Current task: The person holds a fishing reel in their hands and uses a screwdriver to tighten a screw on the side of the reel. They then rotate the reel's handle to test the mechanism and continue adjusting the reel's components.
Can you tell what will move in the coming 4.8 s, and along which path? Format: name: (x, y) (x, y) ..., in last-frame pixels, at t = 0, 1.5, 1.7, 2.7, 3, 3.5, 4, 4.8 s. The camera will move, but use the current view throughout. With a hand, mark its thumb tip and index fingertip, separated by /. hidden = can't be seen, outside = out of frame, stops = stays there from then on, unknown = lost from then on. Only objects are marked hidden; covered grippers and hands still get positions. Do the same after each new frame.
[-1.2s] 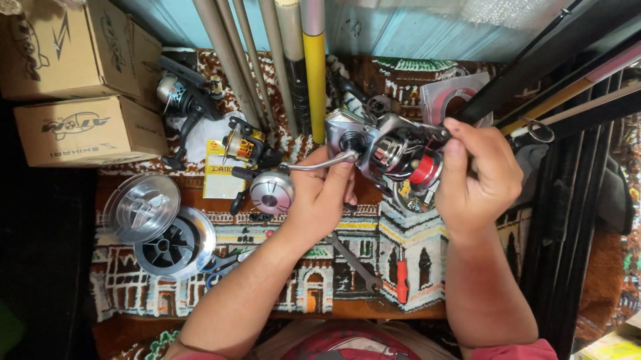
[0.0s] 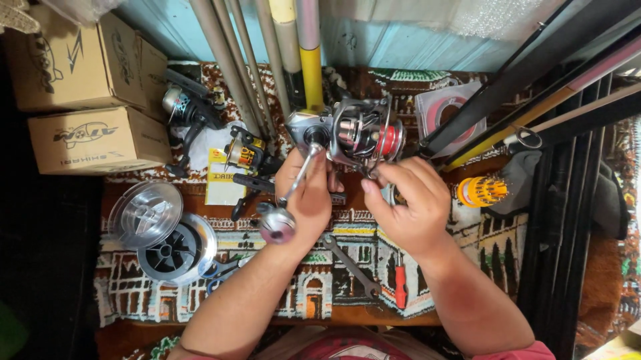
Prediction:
silver fishing reel with red spool: (351, 133) (373, 159) (354, 142) (349, 135) (353, 135) (370, 148) (346, 131) (354, 139)
small black and yellow screwdriver: (397, 194) (446, 166) (437, 168) (396, 182) (392, 190) (457, 174) (393, 184) (422, 175)
left hand: (303, 152)/(322, 166) (339, 162)/(351, 185) (318, 152)/(335, 180) (315, 147)/(332, 174) (322, 146)/(336, 175) (350, 157)/(351, 187) (315, 143)/(332, 171) (324, 146)/(339, 180)
right hand: (366, 173)/(373, 170) (417, 138)/(416, 135) (378, 159)/(390, 158) (386, 163)/(383, 168) (367, 178)/(375, 173) (428, 147)/(433, 146) (373, 167)/(380, 168) (401, 148)/(395, 150)

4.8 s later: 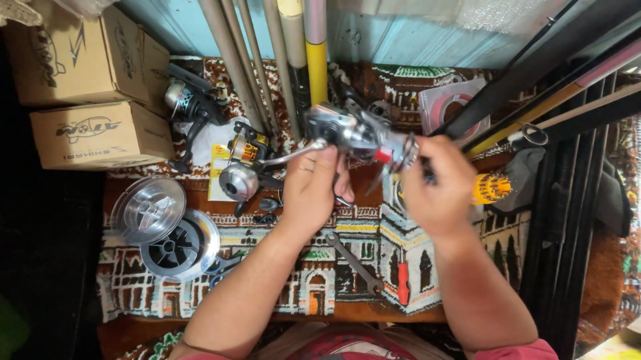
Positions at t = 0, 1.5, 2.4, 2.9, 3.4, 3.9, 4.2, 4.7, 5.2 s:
silver fishing reel with red spool: (359, 136) (351, 125) (374, 138) (355, 119) (360, 128) (380, 148) (362, 129) (381, 146) (370, 144)
small black and yellow screwdriver: (428, 173) (392, 185) (436, 161) (401, 186) (425, 173) (449, 159) (400, 181) (467, 171) (427, 174)
left hand: (327, 143)/(342, 177) (319, 136)/(333, 164) (335, 141)/(348, 170) (316, 133)/(334, 162) (330, 137)/(344, 166) (344, 144)/(354, 177) (322, 137)/(337, 167) (352, 150)/(358, 180) (333, 144)/(346, 176)
right hand: (406, 145)/(400, 147) (370, 170)/(376, 159) (416, 138)/(418, 132) (382, 165)/(388, 168) (392, 165)/(404, 177) (427, 129)/(423, 130) (378, 165)/(387, 165) (434, 152)/(442, 148) (400, 152)/(411, 133)

